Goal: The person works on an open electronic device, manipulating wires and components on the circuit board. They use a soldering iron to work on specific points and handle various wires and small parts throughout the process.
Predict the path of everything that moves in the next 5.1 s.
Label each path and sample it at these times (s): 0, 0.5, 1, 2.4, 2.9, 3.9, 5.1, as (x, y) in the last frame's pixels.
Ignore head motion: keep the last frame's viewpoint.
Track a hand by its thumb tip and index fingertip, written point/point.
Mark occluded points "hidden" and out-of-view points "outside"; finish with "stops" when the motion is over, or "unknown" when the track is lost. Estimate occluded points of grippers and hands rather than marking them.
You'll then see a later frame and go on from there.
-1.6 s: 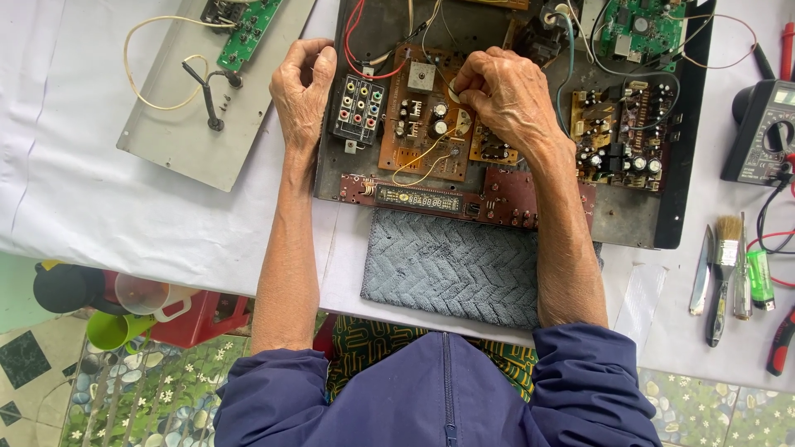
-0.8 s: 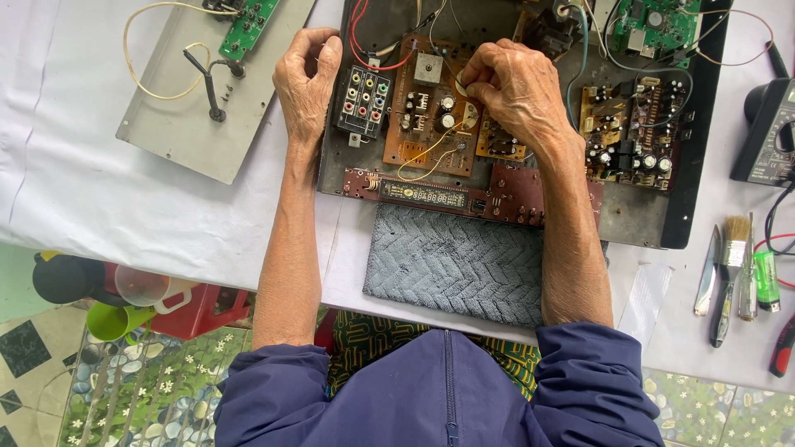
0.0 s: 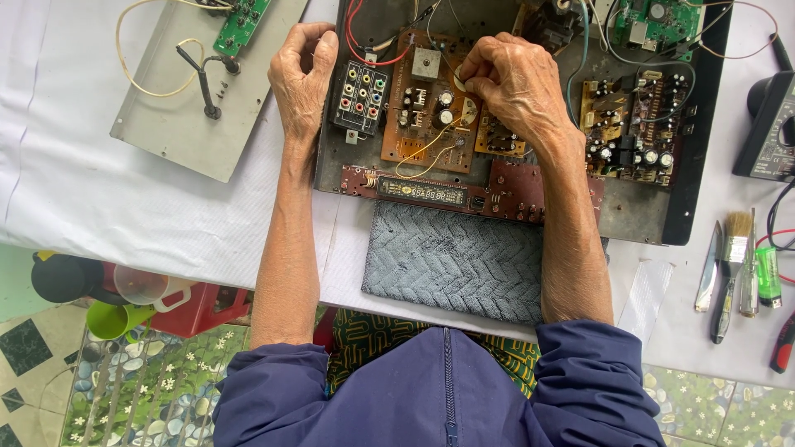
thin grey wire: (457, 21) (459, 23) (459, 27) (449, 58) (447, 57) (444, 54) (436, 45)
left hand: (329, 36)/(335, 36) (330, 38)/(335, 36) (329, 38)/(338, 37) (330, 36)/(333, 54) (328, 35)/(327, 57) (328, 38)/(335, 36) (326, 39)/(332, 38)

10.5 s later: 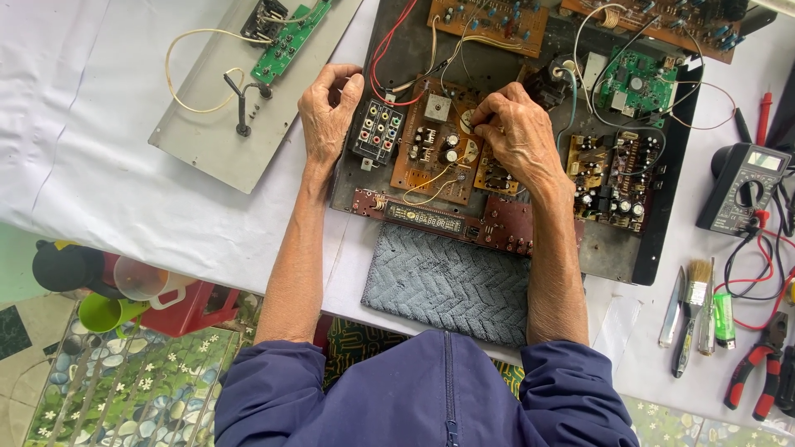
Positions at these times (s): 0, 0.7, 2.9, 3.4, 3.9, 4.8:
right hand: (485, 129)/(476, 124) (476, 134)/(477, 124) (471, 108)/(465, 102) (470, 102)/(462, 93) (498, 110)/(487, 111) (500, 118)/(484, 118)

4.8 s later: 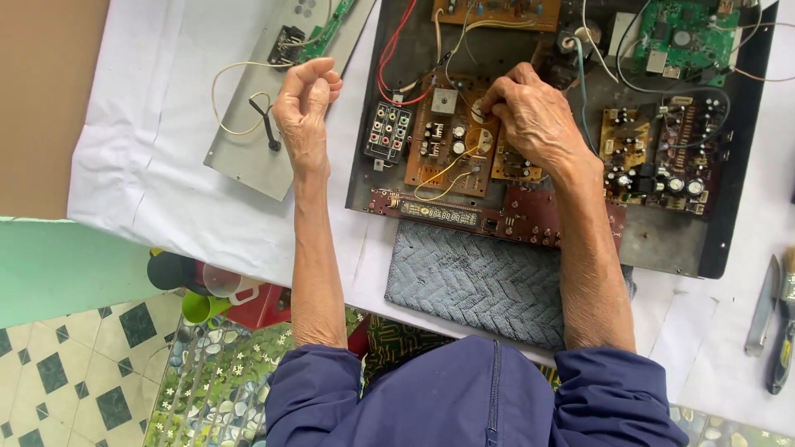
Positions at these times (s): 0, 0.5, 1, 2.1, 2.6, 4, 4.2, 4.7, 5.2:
left hand: (325, 78)/(332, 63) (365, 63)/(363, 37) (362, 63)/(367, 43) (362, 62)/(367, 44) (361, 64)/(367, 46) (363, 64)/(372, 54) stops
right hand: (504, 103)/(489, 106) (500, 100)/(487, 101) (486, 114)/(486, 107) (495, 100)/(480, 93) stops

